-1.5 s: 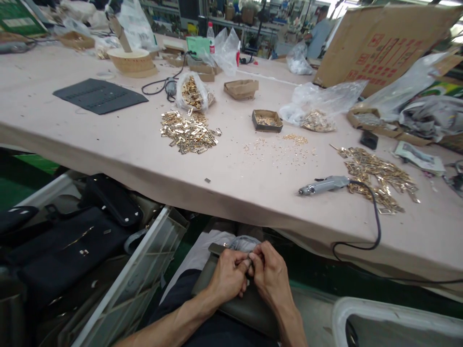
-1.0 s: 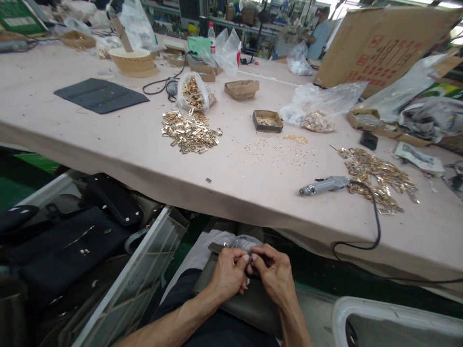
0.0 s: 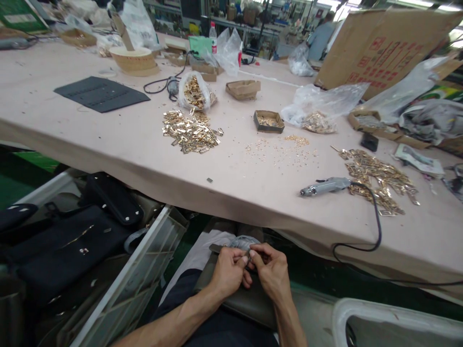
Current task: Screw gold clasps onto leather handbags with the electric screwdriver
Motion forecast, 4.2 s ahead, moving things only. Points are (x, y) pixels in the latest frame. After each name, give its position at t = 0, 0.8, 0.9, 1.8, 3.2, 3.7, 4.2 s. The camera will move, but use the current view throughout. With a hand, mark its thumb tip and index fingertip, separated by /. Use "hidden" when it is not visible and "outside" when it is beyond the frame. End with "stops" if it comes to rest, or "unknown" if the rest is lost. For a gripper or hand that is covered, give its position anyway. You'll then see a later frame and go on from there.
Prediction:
left hand: (252, 256)/(253, 265) (252, 252)/(251, 266) (253, 252)/(251, 267) (252, 255)/(252, 268) stops

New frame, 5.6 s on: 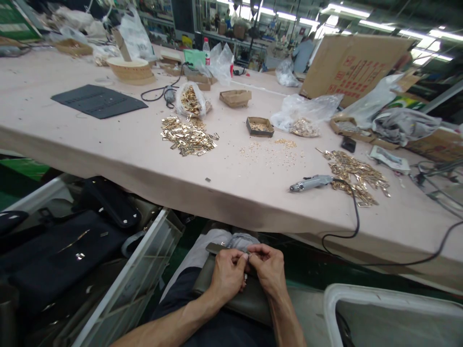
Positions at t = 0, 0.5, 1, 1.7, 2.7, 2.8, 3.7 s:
olive green leather handbag: (245, 301) (227, 295) (214, 275) (238, 278) (246, 279) (245, 279) (236, 270)
left hand: (249, 253)/(250, 266) (229, 247)/(232, 261) (219, 234)/(221, 245) (241, 240)/(243, 249) (251, 246)/(252, 253) (250, 247)/(252, 250) (239, 237)/(239, 247)
right hand: (248, 255)/(248, 250) (232, 247)/(232, 243) (220, 235)/(221, 234) (242, 240)/(242, 239) (247, 239)/(245, 239) (249, 237)/(247, 238) (239, 226)/(237, 231)

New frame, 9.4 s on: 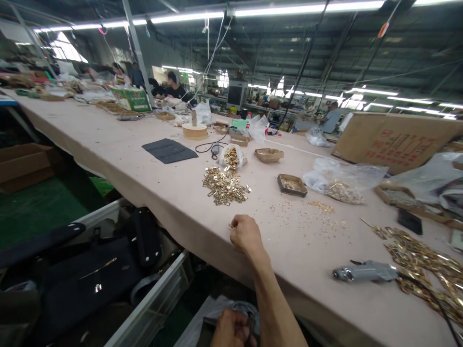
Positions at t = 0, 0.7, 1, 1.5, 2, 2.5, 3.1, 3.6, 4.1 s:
olive green leather handbag: (210, 335) outside outside outside outside outside outside outside outside
small metal clasp plate: (231, 226) (257, 316) (254, 323) hidden hidden hidden hidden hidden hidden
gold clasp: hidden (253, 325) (252, 331) (255, 334) (256, 333) (255, 335) (254, 335) (256, 331) (257, 335)
left hand: (252, 331)/(246, 324) (259, 321)/(262, 338) (260, 326)/(261, 343) (262, 335)/(268, 341) (264, 337)/(269, 336) (262, 338)/(268, 338) (264, 337)/(268, 336) (264, 330)/(266, 339) (261, 332)/outside
right hand: (238, 230)/(234, 228) (260, 313)/(258, 312) (258, 319)/(257, 317) (262, 323)/(257, 318) (263, 325)/(259, 320) (263, 325)/(258, 321) (261, 328)/(257, 320) (263, 327)/(258, 317) (263, 329)/(256, 316)

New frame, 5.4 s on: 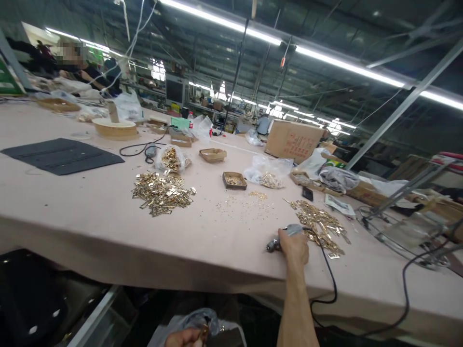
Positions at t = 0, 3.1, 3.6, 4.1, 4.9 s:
grey electric screwdriver: (287, 235) (259, 224) (259, 225) (262, 230) (245, 310)
right hand: (280, 231)/(294, 236) (263, 211)/(261, 215) (263, 211)/(261, 216) (269, 216)/(268, 219) (235, 297)/(233, 302)

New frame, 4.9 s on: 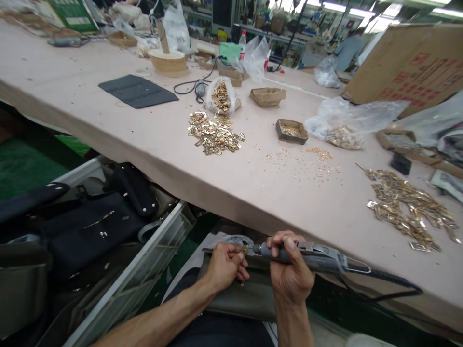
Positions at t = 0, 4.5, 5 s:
olive green leather handbag: (245, 297) hidden (253, 269)
grey electric screwdriver: (300, 257) (319, 181) hidden
right hand: (289, 242)/(286, 245) (325, 166)/(325, 172) unknown

